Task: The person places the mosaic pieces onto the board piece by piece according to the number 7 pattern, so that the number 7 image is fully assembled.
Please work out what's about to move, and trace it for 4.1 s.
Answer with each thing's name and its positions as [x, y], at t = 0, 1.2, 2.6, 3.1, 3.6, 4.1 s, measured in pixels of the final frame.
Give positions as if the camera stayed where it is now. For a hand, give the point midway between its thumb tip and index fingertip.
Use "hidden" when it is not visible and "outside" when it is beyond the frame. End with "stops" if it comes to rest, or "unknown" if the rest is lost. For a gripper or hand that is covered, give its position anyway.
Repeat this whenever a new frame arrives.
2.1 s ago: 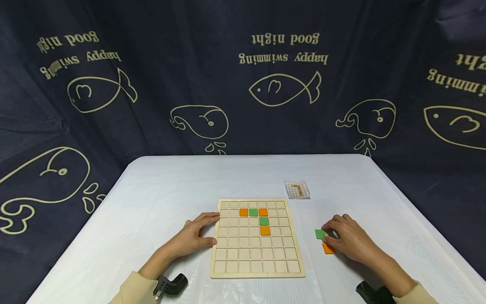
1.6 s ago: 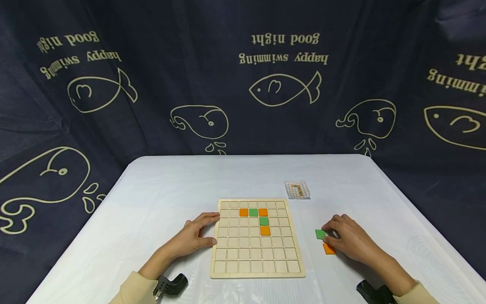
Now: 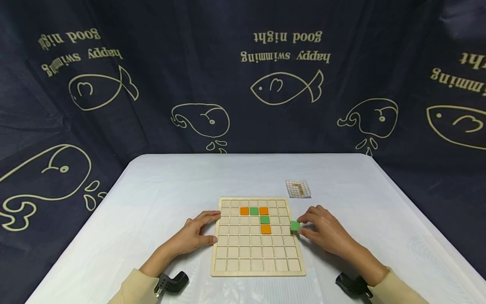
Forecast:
green square mosaic tile: [295, 225] [273, 236] [267, 240] stops
right hand: [300, 229] [276, 238] [270, 242] [270, 243] [269, 243] [277, 240]

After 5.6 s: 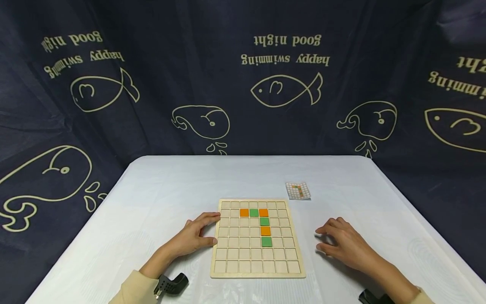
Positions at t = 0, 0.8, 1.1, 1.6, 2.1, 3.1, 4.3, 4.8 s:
orange square mosaic tile: [329, 249] [329, 249] [329, 249] [330, 249] [329, 249] [328, 247] [309, 242] [298, 241]
right hand: [318, 242] [332, 251] [334, 253] [335, 253] [335, 253] [333, 251] [313, 245] [303, 244]

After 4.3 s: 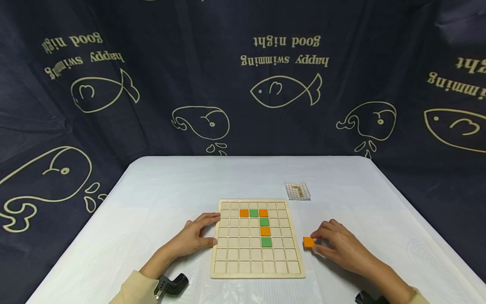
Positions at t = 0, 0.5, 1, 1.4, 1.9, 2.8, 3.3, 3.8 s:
orange square mosaic tile: [309, 242] [298, 242] [290, 242] [284, 244] [277, 248] [269, 252] stops
right hand: [313, 246] [303, 245] [295, 245] [288, 247] [281, 251] [273, 256] stops

